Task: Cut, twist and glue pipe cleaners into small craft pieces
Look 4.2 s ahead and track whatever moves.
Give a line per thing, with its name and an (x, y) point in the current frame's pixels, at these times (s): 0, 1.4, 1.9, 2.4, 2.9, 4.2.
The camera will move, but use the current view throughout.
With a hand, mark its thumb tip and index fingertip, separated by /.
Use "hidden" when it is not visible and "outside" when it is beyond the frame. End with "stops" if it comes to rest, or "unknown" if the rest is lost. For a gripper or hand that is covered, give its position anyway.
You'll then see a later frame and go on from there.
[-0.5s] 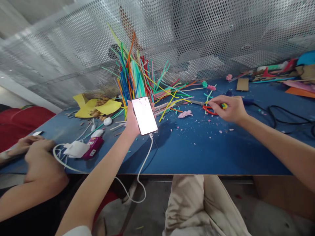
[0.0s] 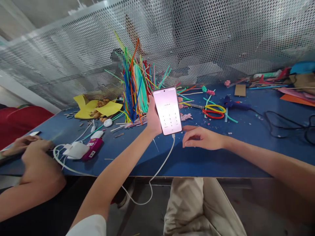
smartphone with white charging cable: (167, 111) (176, 118) stops
left hand: (149, 94)/(174, 91) (160, 110)/(185, 113) (160, 110)/(185, 112) (161, 110)/(185, 112) (161, 110)/(185, 113) (166, 110)/(184, 110)
right hand: (186, 146)/(184, 148) (198, 129)/(198, 128) (201, 121)/(197, 123) (200, 124)/(197, 125) (200, 126)/(199, 126) (198, 126)/(198, 127)

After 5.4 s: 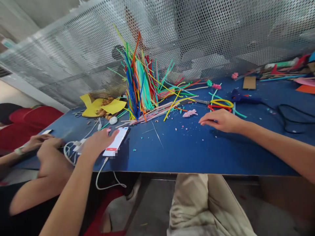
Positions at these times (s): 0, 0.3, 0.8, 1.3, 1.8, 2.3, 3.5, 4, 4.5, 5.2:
twisted pink pipe cleaner piece: (190, 113) (190, 113) (190, 113) (189, 114) (187, 101) (191, 102) (185, 100) (178, 101) (175, 106) (186, 104)
left hand: (123, 130)/(113, 135) (160, 119)/(153, 119) (191, 113)/(183, 113) (181, 116)/(180, 116) (178, 107)/(179, 107) (180, 108)/(182, 105) (181, 107)/(177, 104) (170, 103)/(169, 102) (170, 109)/(168, 108) (184, 109)/(180, 104)
right hand: (204, 124)/(200, 125) (205, 122)/(199, 123) (215, 103)/(220, 103) (229, 89)/(239, 79) (205, 111)/(202, 108) (194, 114)/(191, 113) (226, 93)/(221, 96) (221, 101)/(219, 102) (217, 110)/(210, 114) (202, 111)/(201, 103)

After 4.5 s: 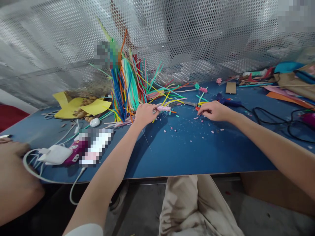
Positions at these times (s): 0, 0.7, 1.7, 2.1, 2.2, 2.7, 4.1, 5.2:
twisted pink pipe cleaner piece: (164, 109) (175, 106) (183, 110) (183, 110) (183, 110) (184, 110) (184, 111) (177, 108)
left hand: (159, 111)/(157, 110) (173, 111)/(169, 106) (179, 114)/(176, 111) (178, 113)/(177, 111) (179, 114)/(177, 111) (177, 114)/(176, 109) (180, 114)/(177, 111) (171, 111)/(170, 109)
right hand: (203, 113)/(198, 116) (190, 114)/(189, 106) (193, 114)/(192, 111) (194, 113)/(192, 111) (194, 112)/(192, 111) (196, 110)/(193, 110) (194, 112)/(191, 111) (219, 92)/(222, 94)

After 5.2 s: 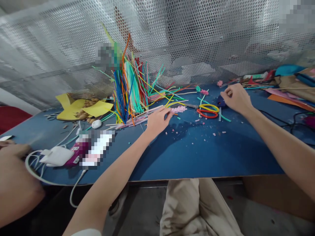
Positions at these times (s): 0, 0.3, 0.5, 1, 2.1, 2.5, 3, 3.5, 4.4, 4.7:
twisted pink pipe cleaner piece: (178, 109) (166, 103) (168, 104) (170, 101) (175, 107) (174, 109) (173, 109) (175, 107) (177, 118) (185, 115)
scissors with red and yellow handles: (201, 109) (201, 109) (199, 109) (200, 102) (198, 112) (198, 111) (198, 111) (199, 110) (195, 115) (196, 116)
left hand: (173, 113)/(171, 111) (162, 106)/(161, 104) (164, 106)/(163, 103) (166, 107)/(164, 105) (169, 114)/(168, 109) (169, 114)/(169, 110) (169, 114)/(169, 110) (169, 114)/(169, 109) (170, 115)/(176, 111) (175, 117)/(177, 112)
right hand: (221, 94)/(224, 96) (207, 109)/(206, 104) (207, 114)/(203, 107) (204, 109)/(205, 102) (195, 118)/(207, 113) (194, 118)/(205, 114) (200, 115)/(207, 114) (201, 114)/(210, 116) (200, 110)/(199, 108) (191, 126)/(187, 108)

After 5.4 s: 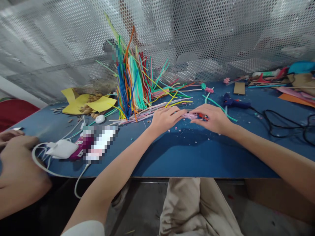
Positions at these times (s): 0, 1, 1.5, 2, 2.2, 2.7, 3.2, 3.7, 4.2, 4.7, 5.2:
right hand: (192, 123)/(190, 114) (192, 117)/(192, 115) (192, 116)/(193, 115) (193, 116)/(195, 114) (192, 116)/(195, 114) (196, 112)/(197, 111) (193, 114)/(193, 110) (192, 117)/(189, 116) (191, 116)/(190, 116) (195, 115)/(192, 115) (194, 119)/(190, 118)

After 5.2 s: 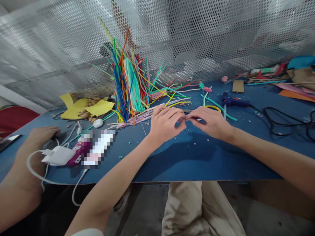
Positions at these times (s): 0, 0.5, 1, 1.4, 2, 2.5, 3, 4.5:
left hand: (183, 118)/(183, 119) (183, 119)/(185, 120) (183, 121)/(186, 120) (184, 121)/(185, 121) (184, 119)/(184, 116) (181, 119)/(180, 115) (181, 120)/(181, 115) (179, 121)/(182, 113)
right hand: (192, 121)/(187, 120) (193, 120)/(189, 121) (192, 121)/(189, 121) (192, 124)/(188, 122) (194, 119)/(189, 119) (199, 118)/(194, 115) (199, 118)/(194, 117) (193, 118)/(191, 117)

